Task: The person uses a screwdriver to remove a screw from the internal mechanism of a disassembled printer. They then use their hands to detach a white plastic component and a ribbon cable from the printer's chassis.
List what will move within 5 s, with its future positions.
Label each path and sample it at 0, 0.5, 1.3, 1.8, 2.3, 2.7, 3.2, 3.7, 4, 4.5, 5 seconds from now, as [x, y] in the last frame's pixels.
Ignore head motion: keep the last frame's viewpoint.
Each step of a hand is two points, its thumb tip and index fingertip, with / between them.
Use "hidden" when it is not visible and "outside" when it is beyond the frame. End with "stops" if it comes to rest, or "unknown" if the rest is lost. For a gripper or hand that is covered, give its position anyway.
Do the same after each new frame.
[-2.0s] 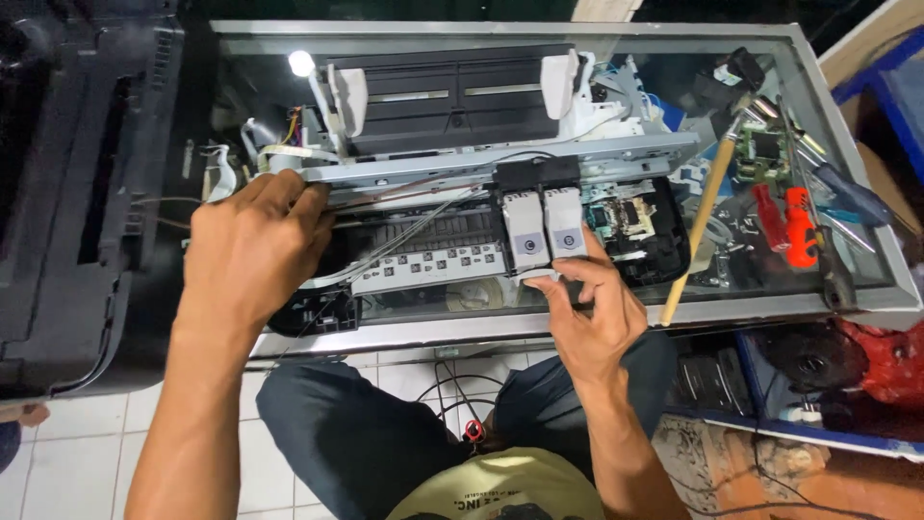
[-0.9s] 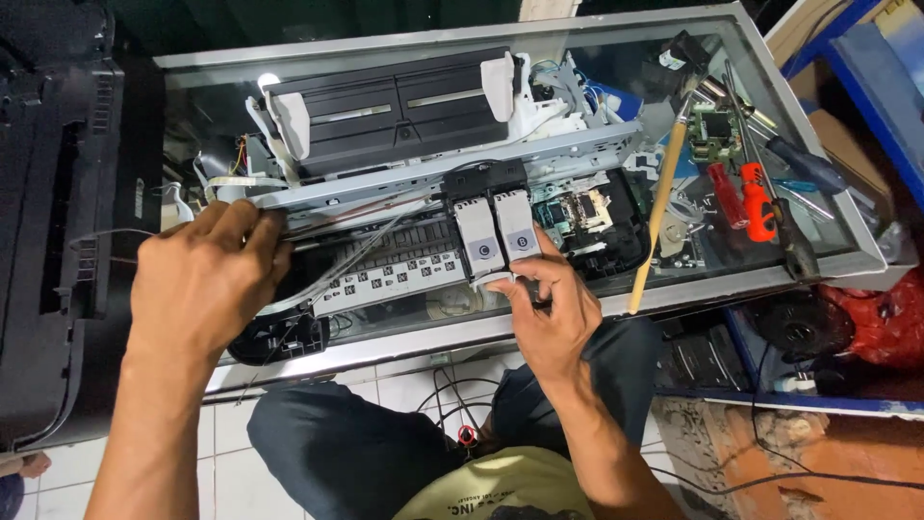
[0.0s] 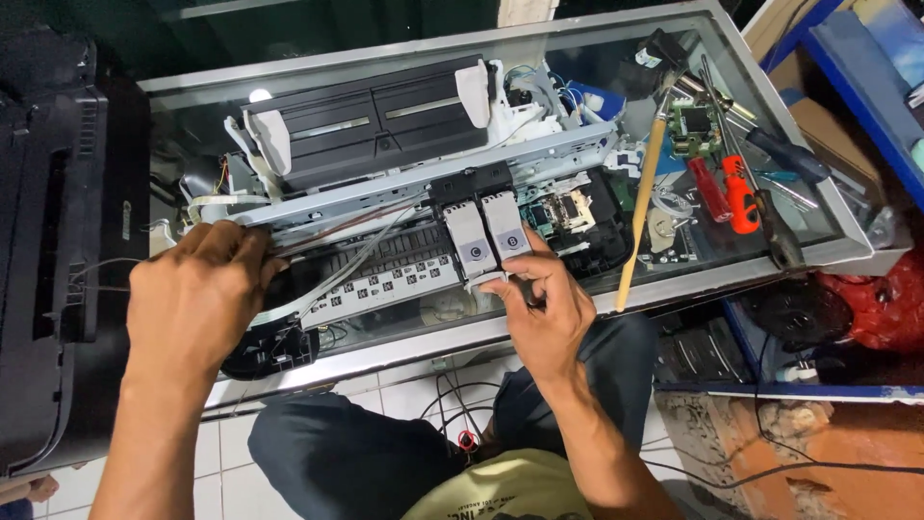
left hand: [278, 256]/[255, 246] [263, 254]/[270, 246] [263, 273]/[269, 249] [281, 303]/[247, 255] [132, 294]/[111, 270] [207, 295]/[186, 273] [208, 280]/[197, 275] [201, 287]/[198, 282] [211, 286]/[197, 285] [212, 280]/[198, 280] [214, 289]/[202, 283]
right hand: [494, 271]/[509, 270] [482, 272]/[503, 268] [470, 282]/[484, 255] [476, 280]/[493, 252] [606, 171]/[642, 126] [590, 165]/[616, 142] [588, 167]/[615, 146] [582, 172]/[616, 152] [585, 168]/[613, 161] [583, 171]/[618, 140] [588, 172]/[619, 131]

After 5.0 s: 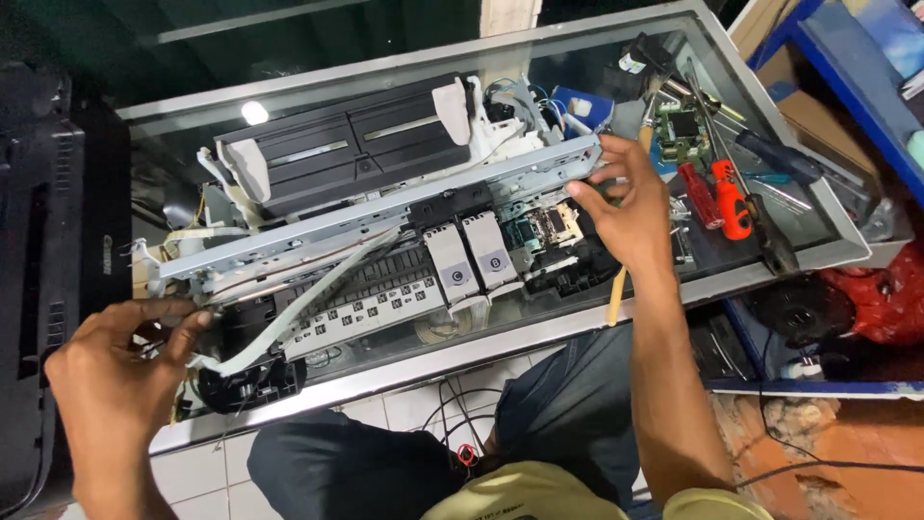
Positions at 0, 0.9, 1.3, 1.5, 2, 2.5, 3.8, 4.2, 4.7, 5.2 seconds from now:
print head carriage with two grey cartridge covers: [463, 250] [460, 257] [453, 258] [465, 259] [450, 255] [439, 255] stops
long metal carriage rail: [400, 233] [394, 242] [392, 245] [395, 255] [384, 254] [382, 253] [378, 246] [382, 242] stops
left hand: [200, 320]/[187, 315] [194, 330]/[183, 330] [192, 332]/[181, 337] [198, 328]/[192, 337] [195, 335]/[191, 341] [186, 336]/[187, 336] [188, 321]/[185, 325] [184, 324]/[183, 326] [193, 321]/[189, 320] [195, 315]/[184, 317]
right hand: [573, 185]/[603, 143] [433, 308]/[476, 268] [428, 313]/[470, 274] [439, 310]/[482, 273] [424, 300]/[464, 261] [409, 301]/[449, 266] [410, 302]/[450, 277] [412, 302]/[452, 278] [412, 307]/[454, 280] [416, 326]/[456, 274]

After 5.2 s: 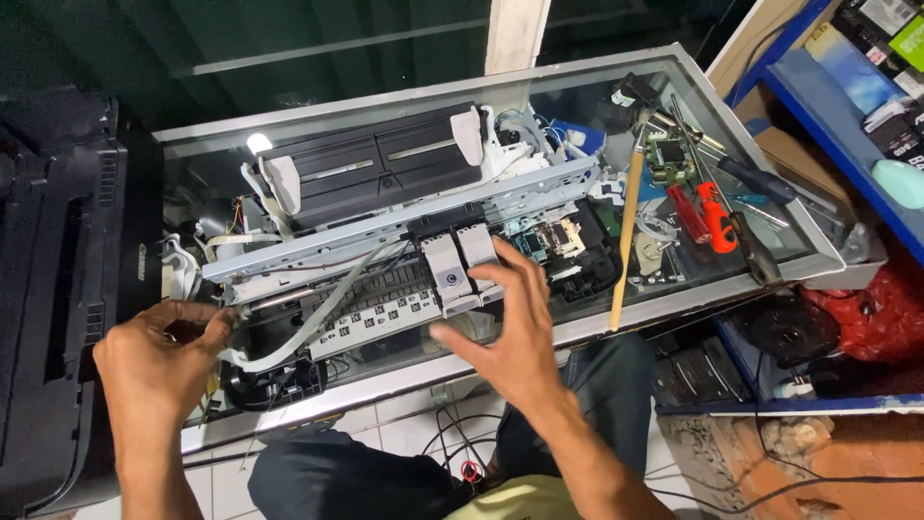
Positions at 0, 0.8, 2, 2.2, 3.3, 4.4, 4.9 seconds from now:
white ribbon cable: [318, 315] [318, 315] [318, 315] [299, 318] [290, 276] [285, 279] [301, 302]
left hand: [227, 316]/[216, 318] [238, 319]/[230, 322] [306, 377]/[247, 298] [317, 395]/[267, 316] [267, 317]/[264, 288] [259, 326]/[241, 290] [268, 365]/[263, 308]
right hand: [439, 323]/[477, 273] [579, 189]/[597, 184] [521, 285]/[532, 261] [463, 324]/[474, 283] [522, 213]/[519, 203] [557, 209]/[560, 204] [533, 212]/[534, 206]

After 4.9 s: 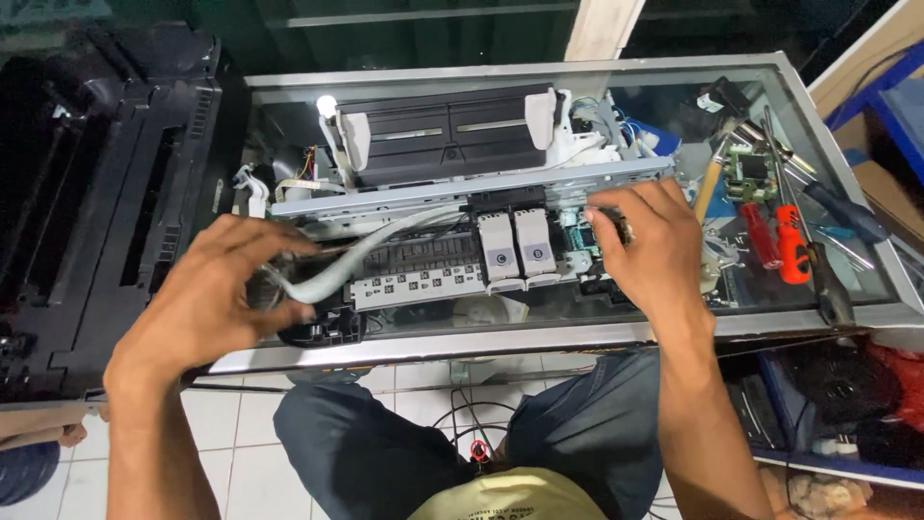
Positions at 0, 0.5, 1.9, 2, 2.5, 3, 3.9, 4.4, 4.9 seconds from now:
left hand: [313, 311]/[316, 258] [430, 277]/[431, 273] [438, 232]/[438, 228] [434, 230]/[438, 224] [452, 227]/[455, 220] [456, 224]/[458, 212] [451, 229]/[456, 216] [446, 220]/[455, 213] [437, 232]/[441, 223]
right hand: [591, 210]/[594, 203] [522, 276]/[546, 230] [502, 299]/[548, 234] [506, 297]/[550, 234] [507, 297]/[549, 232] [512, 298]/[549, 233] stops

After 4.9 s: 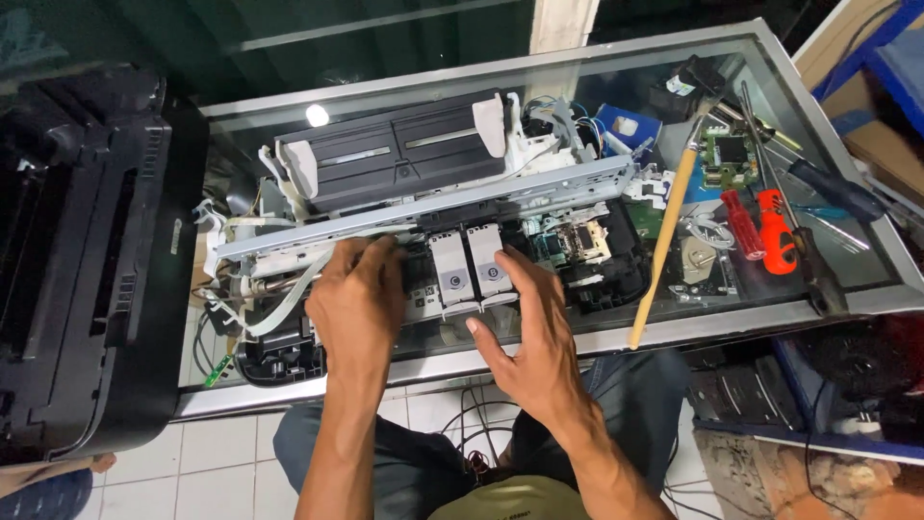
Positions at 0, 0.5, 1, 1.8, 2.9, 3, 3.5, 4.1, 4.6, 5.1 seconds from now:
left hand: [393, 257]/[396, 248] [405, 245]/[411, 241] [409, 252]/[408, 244] [407, 252]/[415, 245] [414, 258]/[417, 248] [414, 259]/[415, 249] [411, 258]/[413, 252] [411, 257]/[413, 254] [375, 263]/[384, 257] [377, 260]/[381, 264]
right hand: [477, 320]/[501, 253] [535, 286]/[510, 247] [524, 224]/[499, 209] [520, 222]/[519, 209] [443, 313]/[471, 254] [443, 312]/[471, 254] [444, 310]/[466, 263] [441, 311]/[464, 272] [440, 307]/[460, 279] [422, 312]/[443, 282]

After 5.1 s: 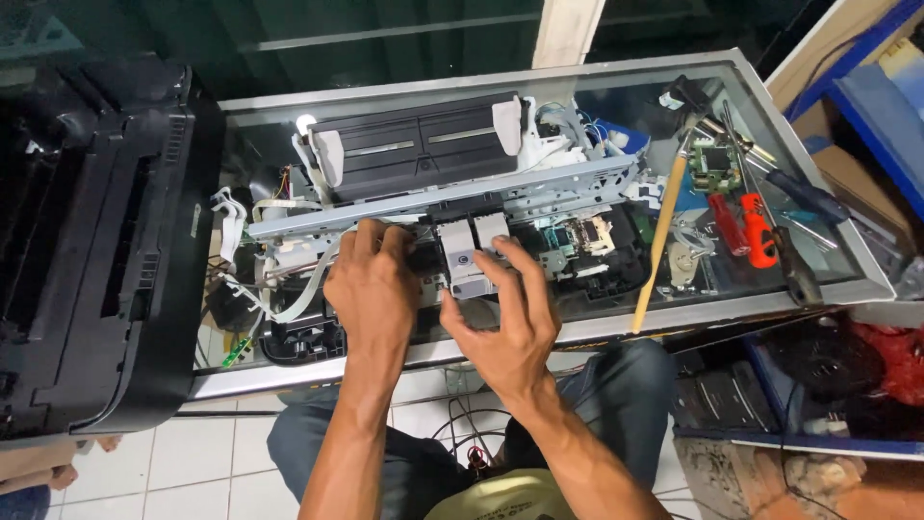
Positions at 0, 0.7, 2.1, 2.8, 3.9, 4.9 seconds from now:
print head carriage with two grey cartridge covers: [472, 247] [467, 251] [482, 290] [471, 251] [477, 247] [484, 246]
long metal carriage rail: [448, 227] [448, 240] [461, 243] [463, 197] [444, 200] [438, 208]
left hand: [400, 243]/[404, 247] [399, 256]/[403, 257] [456, 316]/[440, 291] [451, 255]/[428, 235] [463, 261]/[442, 233] [470, 263]/[424, 193]
right hand: [449, 288]/[474, 257] [444, 298]/[466, 270] [469, 336]/[488, 337] [444, 296]/[478, 304] [532, 262]/[523, 255] [513, 235]/[496, 215]

